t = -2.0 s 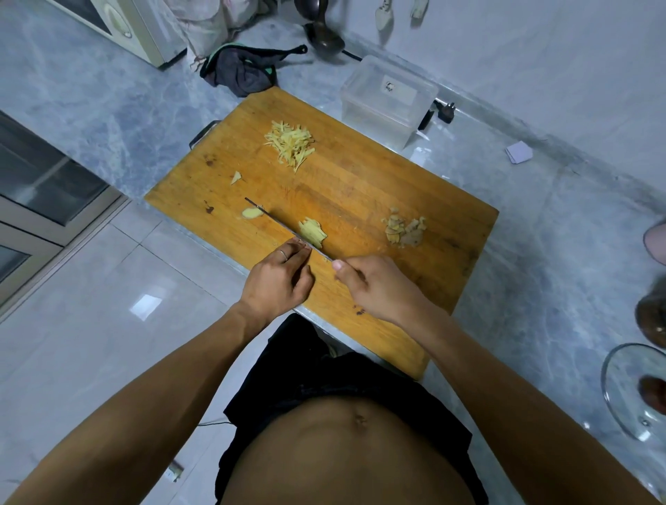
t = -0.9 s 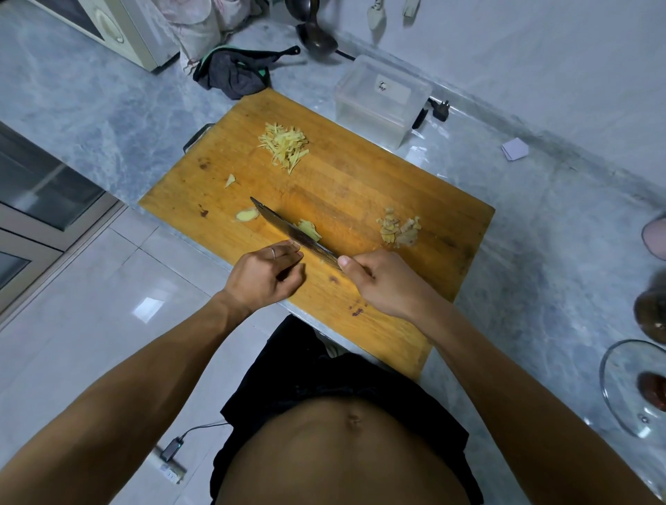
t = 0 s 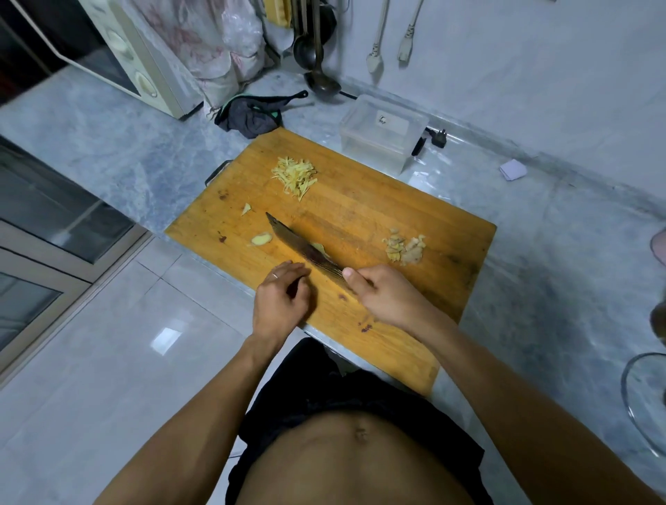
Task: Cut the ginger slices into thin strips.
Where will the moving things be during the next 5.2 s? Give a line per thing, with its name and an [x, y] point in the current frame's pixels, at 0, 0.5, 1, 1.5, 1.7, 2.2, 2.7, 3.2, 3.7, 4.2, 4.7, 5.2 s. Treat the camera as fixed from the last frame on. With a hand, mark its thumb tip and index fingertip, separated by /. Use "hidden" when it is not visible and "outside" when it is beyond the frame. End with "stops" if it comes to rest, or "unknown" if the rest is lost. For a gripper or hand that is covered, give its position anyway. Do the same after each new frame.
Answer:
dark patterned kitchen cleaver: [314, 256] [335, 255] [342, 286] [362, 241] [354, 233] [355, 211] [345, 177] [342, 173] [346, 178] [349, 184] [362, 206] [350, 204]
small bunch of ginger strips: [321, 249] [321, 249] [323, 254] [324, 258] [322, 258] [321, 232] [279, 137] [284, 118] [287, 126] hidden hidden hidden
left hand: [302, 281]/[308, 272] [260, 239]/[266, 228] [332, 249]/[335, 249] [309, 259]/[316, 247] [312, 262]/[325, 237] [318, 252]/[322, 243] [292, 172]/[276, 174] [289, 149]/[287, 151] [288, 148]/[287, 150] [283, 158]/[290, 159] [336, 255]/[326, 221] [301, 217]/[305, 211]
right hand: [343, 268]/[368, 294] [357, 276]/[366, 263] [365, 320]/[375, 293] [384, 275]/[390, 266] [376, 267]/[380, 265] [374, 239]/[375, 251] [365, 200]/[366, 213] [360, 194]/[363, 205] [364, 199]/[368, 210] [367, 207]/[368, 220] [379, 230]/[377, 243] [368, 228]/[365, 240]

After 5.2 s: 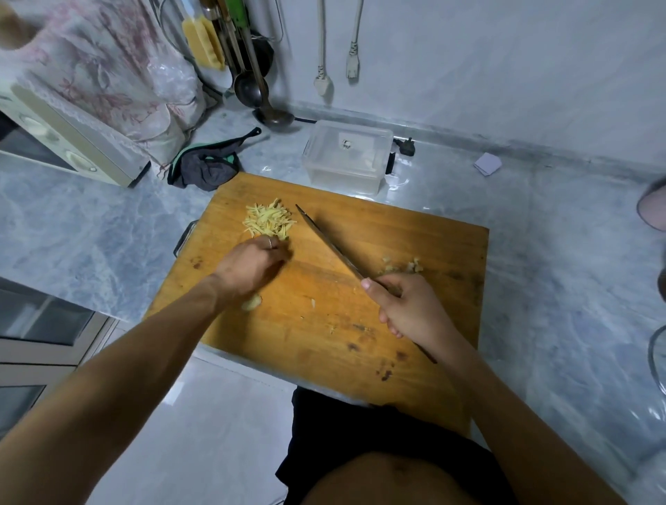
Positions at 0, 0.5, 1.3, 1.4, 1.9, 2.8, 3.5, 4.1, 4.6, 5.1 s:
dark patterned kitchen cleaver: [339, 254] [349, 260] [329, 254] [321, 253] [293, 258] [292, 286] [297, 300] [321, 309] [315, 310] [297, 320]
oval ginger slice: [252, 303] [252, 303] [252, 303] [252, 303] [252, 303] [252, 304] [269, 309] [293, 324] [297, 323] [302, 324]
left hand: [288, 271]/[289, 260] [341, 339]/[336, 313] [267, 251]/[275, 240] [264, 252]/[274, 243] [211, 270]/[222, 256] [247, 307]/[248, 304] [270, 316]/[260, 313] [286, 333]/[284, 334] [298, 344]/[300, 325] [293, 341]/[297, 328]
right hand: [365, 277]/[364, 287] [374, 282]/[372, 299] [354, 274]/[361, 300] [345, 271]/[351, 296] [314, 278]/[316, 292] [314, 310]/[322, 330] [323, 322]/[328, 346] [357, 329]/[357, 344] [355, 324]/[356, 337] [337, 322]/[368, 340]

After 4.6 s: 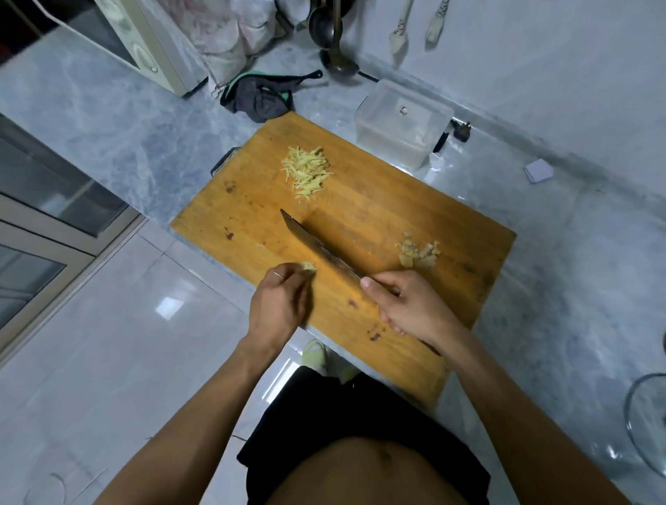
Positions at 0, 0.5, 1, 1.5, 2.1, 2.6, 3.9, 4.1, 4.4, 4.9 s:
dark patterned kitchen cleaver: [330, 257] [311, 261] [315, 260] [309, 279] [311, 281] [304, 284] stops
left hand: [304, 286]/[310, 270] [300, 282]/[306, 272] [301, 289]/[305, 272] [303, 296]/[313, 278] [301, 298]/[310, 291] [302, 302]/[306, 310] [303, 301]/[309, 301] stops
right hand: [363, 280]/[360, 293] [347, 273]/[371, 297] [352, 278]/[380, 301] [348, 299]/[346, 299] [344, 304]/[344, 289] [340, 309]/[341, 294] [337, 307]/[337, 295] [340, 308]/[343, 301] stops

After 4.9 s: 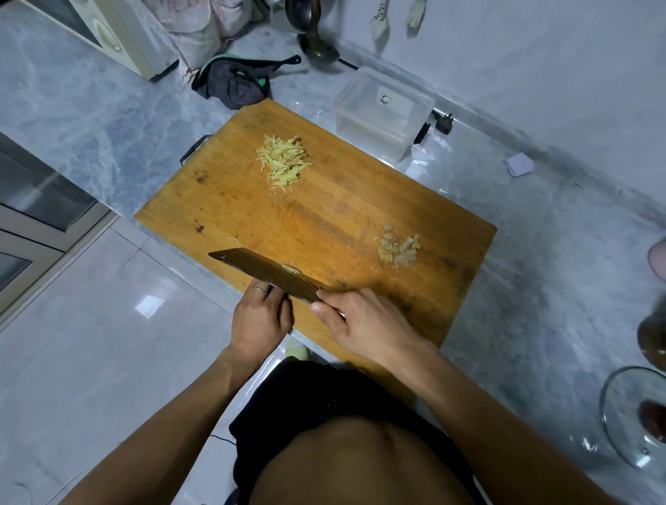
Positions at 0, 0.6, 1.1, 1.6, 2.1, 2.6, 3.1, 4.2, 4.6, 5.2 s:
left hand: [276, 297]/[283, 298] [276, 298]/[283, 299] [277, 296]/[286, 293] [275, 295]/[283, 302] [274, 295]/[282, 303] [288, 301]/[286, 313] [287, 298]/[285, 292] [281, 297]/[280, 307] [283, 299]/[284, 304] [283, 298]/[285, 303]

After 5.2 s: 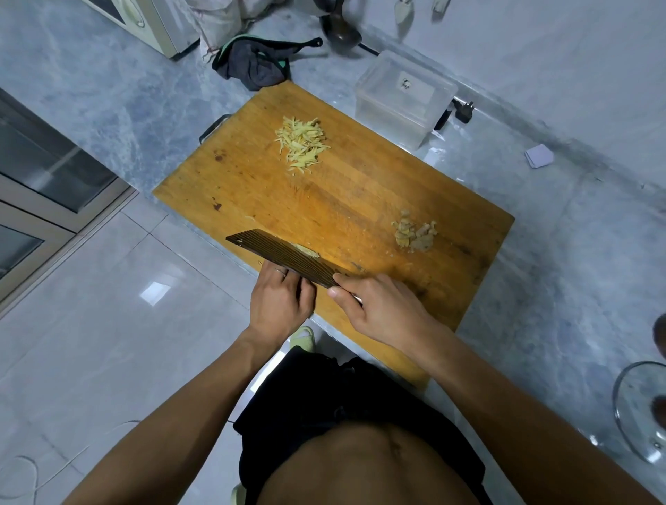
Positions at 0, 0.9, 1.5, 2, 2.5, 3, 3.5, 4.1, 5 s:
dark patterned kitchen cleaver: [293, 259] [294, 261] [295, 262] [294, 261] [298, 260] [297, 260] [278, 251] [286, 256] [339, 247]
left hand: [299, 278]/[300, 283] [298, 275]/[298, 286] [297, 276]/[298, 283] [298, 277]/[299, 283] [298, 272]/[299, 280] [297, 275]/[297, 282] [298, 278]/[295, 290] [291, 275]/[297, 272] [297, 252]/[308, 237]
right hand: [334, 288]/[335, 273] [333, 289]/[334, 278] [334, 290]/[336, 279] [334, 291]/[335, 276] [334, 286]/[336, 275] [333, 290]/[335, 278] [312, 279]/[319, 276] [323, 278]/[326, 288] [370, 254]/[389, 288]

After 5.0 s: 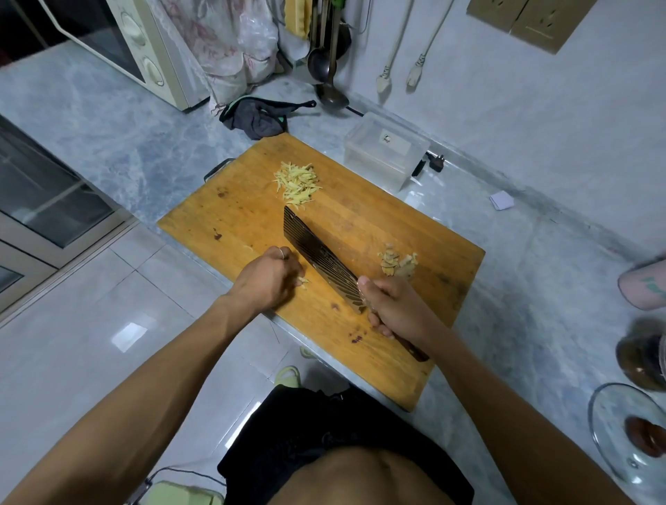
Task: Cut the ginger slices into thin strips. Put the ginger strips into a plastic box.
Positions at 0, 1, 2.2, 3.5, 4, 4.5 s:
dark patterned kitchen cleaver: [332, 269] [325, 217] [298, 229] [335, 226] [328, 234] [317, 227]
oval ginger slice: [300, 279] [278, 181] hidden hidden hidden hidden
left hand: [292, 278]/[302, 265] [276, 182]/[284, 178] [279, 184]/[278, 190] [304, 281]/[309, 285] [278, 213]/[268, 212] [267, 192]/[254, 204]
right hand: [360, 275]/[377, 306] [343, 235]/[350, 233] [309, 261]/[326, 247] [332, 247]/[334, 271] [330, 263]/[324, 279] [319, 257]/[319, 279]

